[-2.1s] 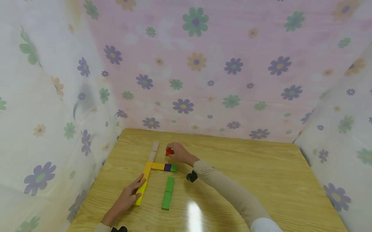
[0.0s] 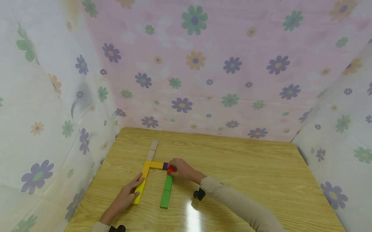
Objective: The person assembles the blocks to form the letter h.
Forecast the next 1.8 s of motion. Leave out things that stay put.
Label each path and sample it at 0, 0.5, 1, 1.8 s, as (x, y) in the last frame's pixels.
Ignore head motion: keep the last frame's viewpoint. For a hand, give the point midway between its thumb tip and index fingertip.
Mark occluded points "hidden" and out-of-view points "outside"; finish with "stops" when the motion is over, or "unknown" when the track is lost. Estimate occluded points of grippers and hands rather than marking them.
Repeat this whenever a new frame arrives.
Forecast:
right hand: (172, 172) (171, 175) (171, 177) (167, 193)

